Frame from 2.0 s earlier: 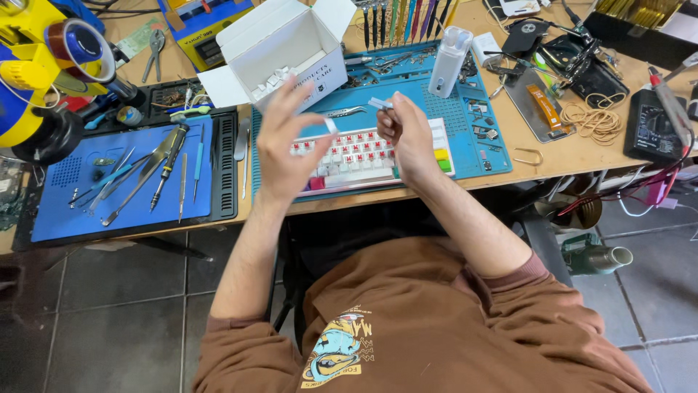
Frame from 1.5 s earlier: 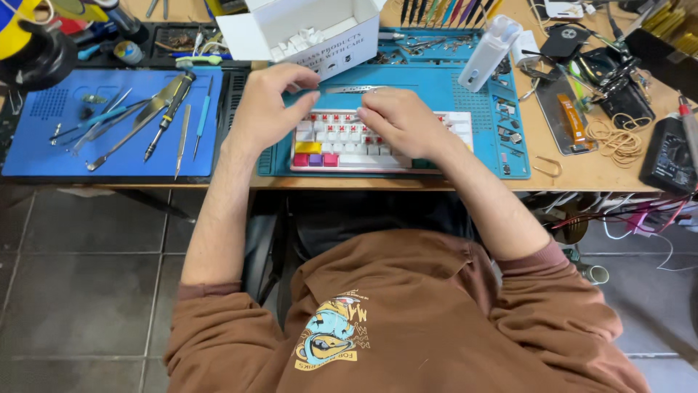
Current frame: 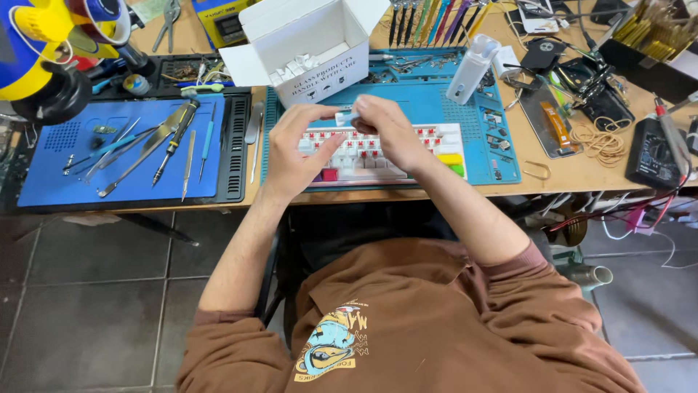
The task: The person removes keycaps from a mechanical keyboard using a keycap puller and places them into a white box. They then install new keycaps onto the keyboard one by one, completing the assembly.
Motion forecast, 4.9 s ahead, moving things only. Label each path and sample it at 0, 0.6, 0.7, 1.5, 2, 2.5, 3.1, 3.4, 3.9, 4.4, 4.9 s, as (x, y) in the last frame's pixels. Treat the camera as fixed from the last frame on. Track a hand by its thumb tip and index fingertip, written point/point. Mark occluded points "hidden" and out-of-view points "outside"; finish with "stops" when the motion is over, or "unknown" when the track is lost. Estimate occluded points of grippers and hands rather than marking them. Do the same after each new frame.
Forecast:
light blue keycap puller: (351, 115) (393, 109) (389, 115) (394, 124) (397, 130) (382, 129) (400, 123) hidden hidden hidden hidden
white keycap: (341, 118) (320, 69) (303, 48) hidden hidden hidden hidden hidden hidden hidden hidden
white keycap: hidden hidden hidden hidden (394, 136) (371, 129) (343, 98) hidden hidden hidden hidden
left hand: (348, 136)/(339, 109) (321, 71)/(312, 66) (304, 55)/(296, 47) (379, 186)/(364, 126) (380, 185)/(364, 126) (383, 135)/(377, 119) (348, 93)/(342, 86) (311, 63)/(298, 43) (360, 190)/(346, 124) stops
right hand: (360, 102)/(351, 118) (411, 100)/(405, 125) (399, 109)/(403, 132) (382, 157)/(401, 163) (393, 124)/(415, 140) (395, 116)/(389, 141) (415, 116)/(413, 142) (398, 130)/(416, 146) (361, 148)/(383, 154) (356, 156)/(374, 157) (354, 161)/(371, 161)

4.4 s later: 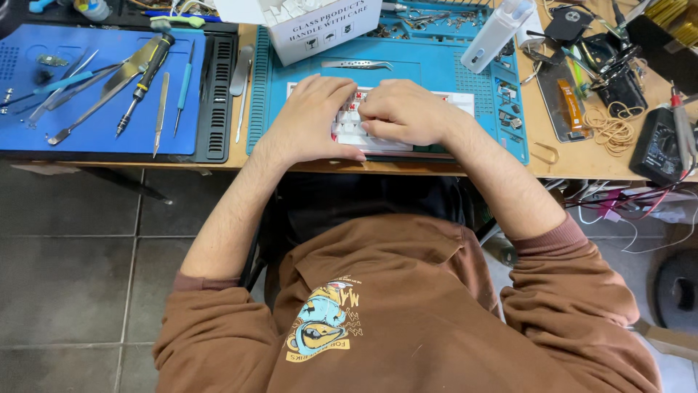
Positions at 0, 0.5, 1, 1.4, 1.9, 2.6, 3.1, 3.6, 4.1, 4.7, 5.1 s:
light blue keycap puller: hidden hidden (429, 58) (377, 96) (422, 71) hidden hidden hidden (452, 40) (427, 71) (438, 90)
white keycap: hidden hidden (418, 63) (365, 97) (376, 116) hidden hidden hidden hidden hidden hidden
white keycap: hidden hidden hidden hidden hidden hidden hidden hidden (440, 42) (391, 114) outside
left hand: (366, 165)/(354, 88) (367, 164)/(355, 88) (366, 165)/(358, 87) (378, 101)/(373, 87) (384, 114)/(384, 103) (363, 122)/(361, 64) (383, 166)/(370, 90) (383, 162)/(369, 89) (383, 164)/(370, 100) (402, 122)/(395, 104) (312, 0)/outside
right hand: (363, 126)/(382, 129) (360, 131)/(378, 133) (440, 40)/(460, 61) (391, 77)/(381, 104) (449, 73)/(423, 91) (391, 110)/(411, 116) (372, 124)/(386, 132) (369, 128)/(381, 131) (475, 17)/(472, 49) (457, 74)/(434, 98) (454, 80)/(449, 99)

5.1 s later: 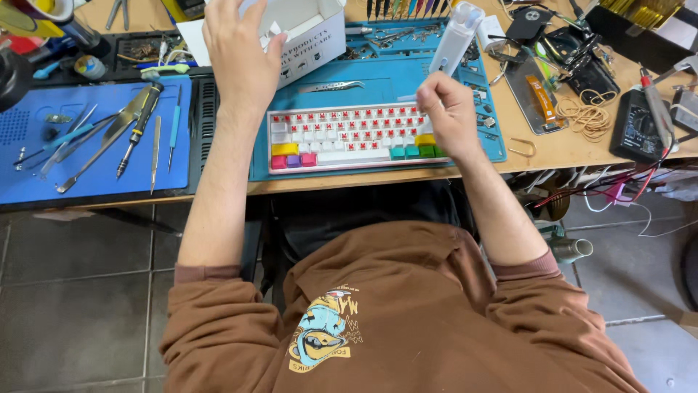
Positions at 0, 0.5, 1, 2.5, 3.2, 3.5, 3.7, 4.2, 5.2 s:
light blue keycap puller: (408, 98) hidden hidden (425, 77) (401, 138) (408, 121) (414, 108) (432, 67) (416, 101)
white keycap: hidden hidden hidden hidden hidden hidden hidden (424, 66) (314, 43)
left hand: (282, 32)/outside (380, 172)/(369, 105) (387, 169)/(370, 104) (367, 110)/(370, 98) (379, 149)/(367, 90) (393, 173)/(374, 103) (393, 170)/(375, 104) (388, 170)/(375, 103) (318, 48)/(313, 33)
right hand: (421, 87)/(420, 105) (384, 132)/(403, 134) (375, 138)/(387, 138) (450, 76)/(428, 96) (400, 125)/(419, 130) (393, 133)/(413, 137) (390, 136)/(404, 139) (438, 50)/(455, 76) (429, 90)/(433, 114)

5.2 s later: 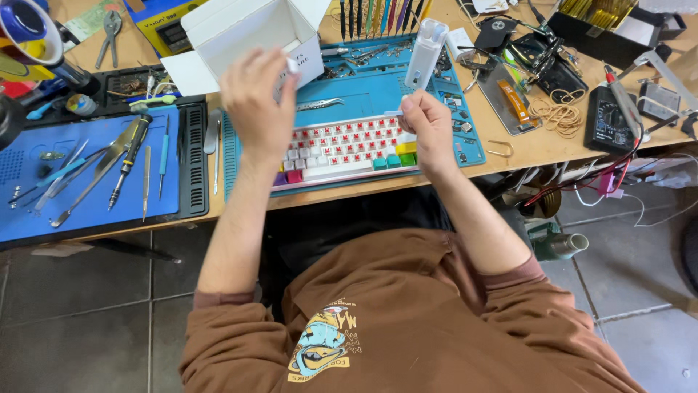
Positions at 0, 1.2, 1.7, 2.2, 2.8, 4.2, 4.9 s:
light blue keycap puller: (394, 112) hidden (395, 104) (387, 139) (426, 124) hidden hidden
white keycap: (390, 151) hidden (386, 104) (378, 137) (256, 43) hidden hidden
left hand: (297, 70)/(291, 57) (389, 176)/(363, 117) (391, 149)/(372, 86) (387, 149)/(386, 129) (256, 48)/(256, 33) (382, 179)/(360, 118) (381, 180)/(359, 119)
right hand: (405, 101)/(411, 123) (376, 148)/(391, 148) (403, 91)/(409, 115) (400, 132)/(391, 152) (443, 107)/(449, 138) (385, 157)/(401, 153) (382, 158)/(397, 154)

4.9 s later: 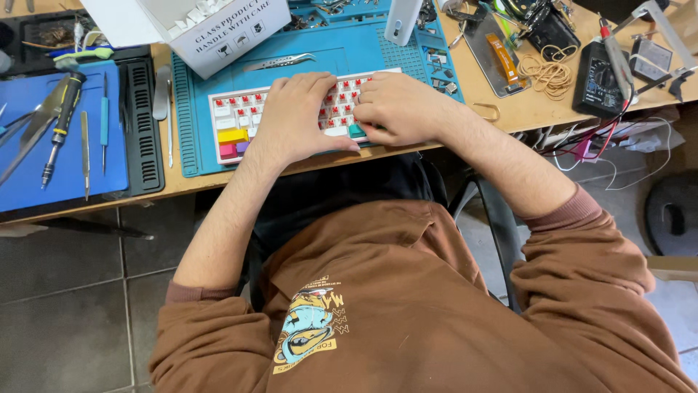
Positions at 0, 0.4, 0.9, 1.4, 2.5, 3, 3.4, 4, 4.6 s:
light blue keycap puller: hidden (393, 78) (368, 112) (405, 74) hidden hidden hidden hidden hidden
teal keycap: hidden (385, 75) (358, 112) (308, 65) hidden hidden hidden hidden hidden
left hand: (360, 151)/(334, 82) (358, 151)/(335, 81) (367, 122)/(359, 102) (314, 68)/(310, 55) (348, 155)/(327, 81) stops
right hand: (360, 127)/(376, 122) (388, 61)/(425, 64) (375, 91)/(394, 134) (409, 72)/(414, 104) (345, 126)/(369, 120) (350, 128)/(372, 123) (345, 127)/(368, 123) (354, 130)/(372, 127) (347, 134)/(364, 128)

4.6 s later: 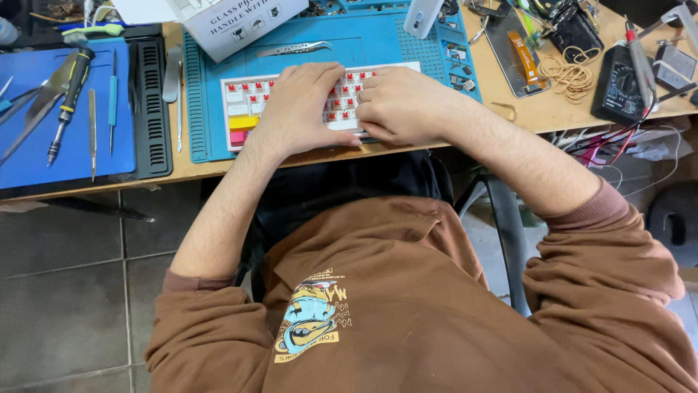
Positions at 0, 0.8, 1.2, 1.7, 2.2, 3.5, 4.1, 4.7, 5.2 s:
light blue keycap puller: hidden hidden (379, 93) (385, 114) (414, 82) hidden hidden hidden (401, 91)
teal keycap: (369, 127) (370, 124) (367, 92) (375, 116) (349, 87) outside stops
green keycap: (398, 125) (398, 125) (398, 125) (398, 125) (398, 125) (398, 125) (398, 125) (398, 125) (390, 92)
left hand: (361, 146)/(343, 72) (361, 144)/(343, 72) (372, 120)/(363, 68) (380, 130)/(372, 109) (351, 89)/(345, 82) (388, 144)/(372, 73) (389, 143)/(373, 69) (387, 144)/(372, 72) (393, 113)/(389, 79)
right hand: (361, 128)/(378, 123) (363, 114)/(386, 114) (388, 84)/(393, 106) (393, 96)/(404, 131) (422, 84)/(421, 105) (393, 111)/(409, 116) (393, 120)/(408, 116) (394, 113)/(407, 115) (415, 73)/(408, 108)

